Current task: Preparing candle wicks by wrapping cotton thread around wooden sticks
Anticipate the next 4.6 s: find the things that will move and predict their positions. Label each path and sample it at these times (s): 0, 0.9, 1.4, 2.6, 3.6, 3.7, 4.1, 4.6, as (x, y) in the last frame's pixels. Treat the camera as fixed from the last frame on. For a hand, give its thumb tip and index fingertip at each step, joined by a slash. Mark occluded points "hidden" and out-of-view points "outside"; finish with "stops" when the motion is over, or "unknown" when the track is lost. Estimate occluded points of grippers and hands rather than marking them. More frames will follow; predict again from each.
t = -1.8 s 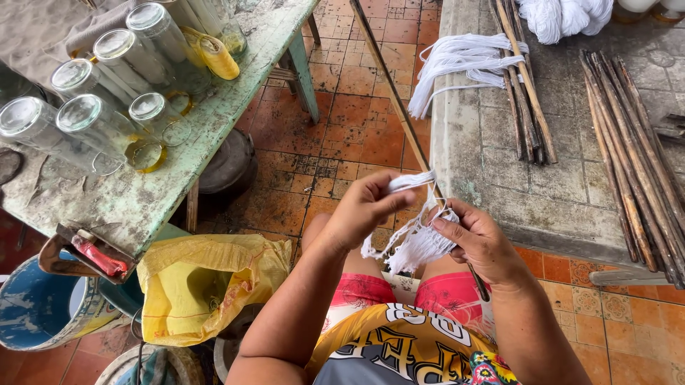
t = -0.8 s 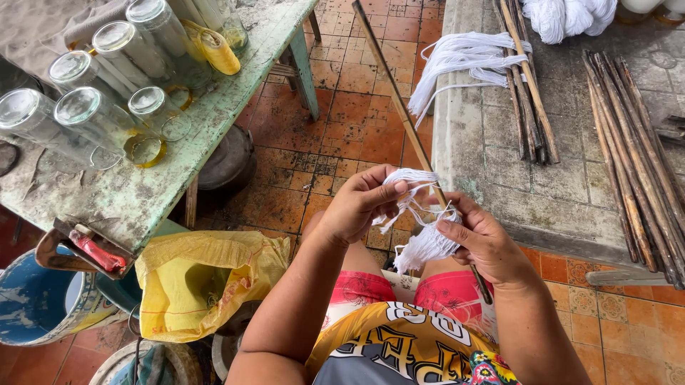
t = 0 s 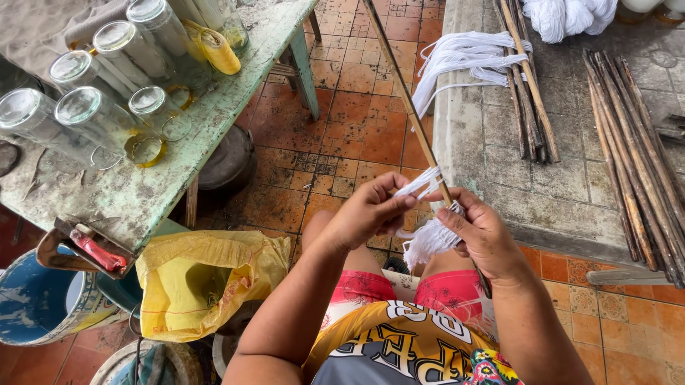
long brown wooden stick: (426, 145) (439, 140) (437, 141) (416, 148) (420, 152) (419, 152) (380, 179) (414, 160)
small bunch of white cotton wicks: (418, 185) (428, 187) (433, 196) (418, 191) (422, 195) (418, 195) (390, 195) (414, 194)
left hand: (414, 198)/(412, 197) (423, 197)/(422, 201) (430, 219)/(417, 219) (437, 234)/(433, 221) (434, 219)/(431, 208) (428, 204)/(425, 202) (425, 220)/(414, 205) (421, 216)/(416, 207)
right hand: (440, 210)/(431, 198) (439, 207)/(438, 207) (436, 208)/(436, 209) (440, 214)/(437, 215) (442, 214)/(439, 213) (440, 219)/(439, 213) (439, 246)/(439, 222) (441, 223)/(439, 219)

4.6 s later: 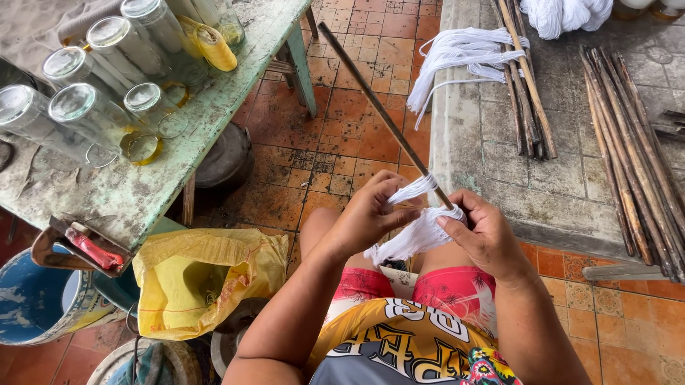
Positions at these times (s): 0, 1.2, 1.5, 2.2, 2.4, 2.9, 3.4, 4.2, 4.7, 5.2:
long brown wooden stick: (412, 156) (421, 146) (422, 146) (425, 141) (427, 140) (424, 146) (424, 145) (436, 208) (408, 227) (426, 217)
large bundle of white cotton wicks: (417, 234) (426, 232) (422, 235) (427, 234) (426, 236) (427, 238) (424, 237) (429, 246) (418, 279) (440, 293)
small bunch of white cotton wicks: (412, 190) (418, 187) (420, 187) (423, 186) (424, 186) (426, 183) (427, 189) (377, 181) (407, 217) (420, 222)
left hand: (420, 212)/(415, 203) (424, 217)/(421, 213) (432, 218)/(428, 214) (433, 221)/(429, 214) (433, 217)/(429, 216) (425, 196)/(415, 208) (428, 198)/(419, 212) (356, 203)/(355, 200) (368, 171)/(392, 180) (428, 228)/(447, 214)
right hand: (439, 219)/(438, 215) (438, 215)/(435, 212) (437, 219)/(437, 214) (437, 219)/(438, 214) (431, 225)/(436, 212) (434, 219)/(437, 220) (439, 213)/(436, 209) (455, 220)/(434, 224) (428, 261)/(421, 270) (433, 236)/(420, 237)

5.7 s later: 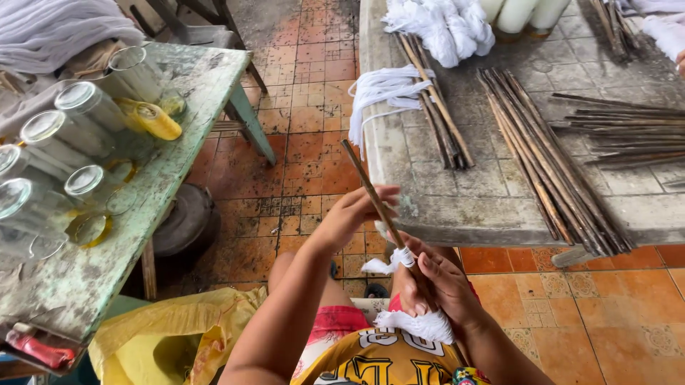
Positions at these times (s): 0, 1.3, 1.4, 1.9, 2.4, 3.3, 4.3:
long brown wooden stick: (396, 237) (436, 228) (430, 230) (402, 262) (369, 273) (379, 269) (427, 238)
large bundle of white cotton wicks: (417, 324) (463, 317) (458, 318) (417, 323) (396, 341) (398, 338) (425, 316)
small bunch of white cotton wicks: (390, 262) (449, 248) (444, 252) (396, 262) (355, 284) (361, 278) (265, 117)
thin dark wooden stick: hidden (515, 157) (517, 154) (290, 119) (240, 235) (342, 263) (303, 104)
left hand: (377, 191)/(398, 190) (522, 145)/(526, 139) (523, 145)/(532, 138) (284, 137)/(288, 124) (190, 185)/(173, 222) (294, 266)/(308, 251) (307, 123)/(306, 104)
right hand: (419, 261)/(393, 236) (457, 262)/(433, 231) (454, 263)/(427, 235) (411, 269)/(387, 246) (389, 287)/(348, 270) (449, 241)/(371, 249) (455, 235)/(418, 223)

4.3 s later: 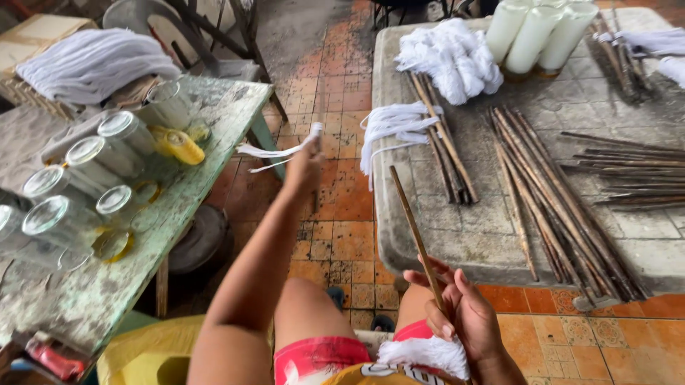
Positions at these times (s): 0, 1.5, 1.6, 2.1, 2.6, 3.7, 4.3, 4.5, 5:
long brown wooden stick: (430, 274) (308, 245) (309, 243) (378, 244) (385, 245) (378, 255) (383, 248) (380, 252) (374, 250)
large bundle of white cotton wicks: (426, 354) (342, 293) (337, 287) (369, 291) (369, 291) (377, 298) (372, 297) (374, 297) (368, 297)
small bunch of white cotton wicks: (284, 150) (379, 137) stops
thin dark wooden stick: (319, 139) (418, 144) stops
left hand: (322, 157)/(322, 139) (251, 207)/(275, 214) (269, 209)/(290, 219) (360, 270)/(360, 268) (362, 268)/(364, 272) (348, 248)/(354, 252) (368, 277)/(366, 274) (364, 267)/(362, 271) (349, 250)/(352, 250)
right hand: (458, 272)/(422, 258) (375, 322)/(374, 270) (372, 297)/(363, 261) (376, 266)/(375, 263) (383, 270)/(381, 269) (382, 282)/(381, 280) (385, 279)/(382, 272) (384, 277)/(382, 272) (378, 273)/(373, 261)

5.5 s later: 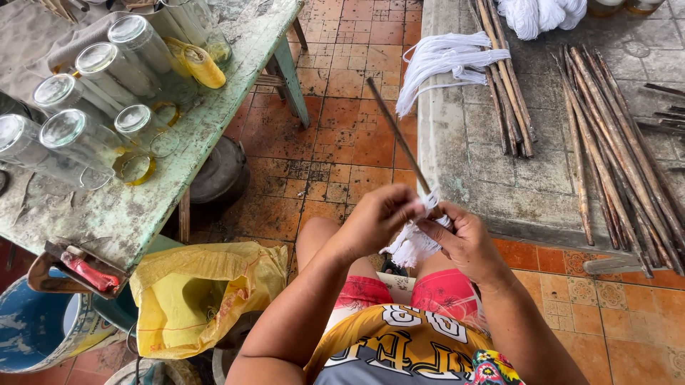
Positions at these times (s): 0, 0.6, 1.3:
long brown wooden stick: (430, 195) (444, 185) (442, 186)
right hand: (415, 224)/(419, 224) (437, 217)/(440, 218) (436, 219)/(440, 219)

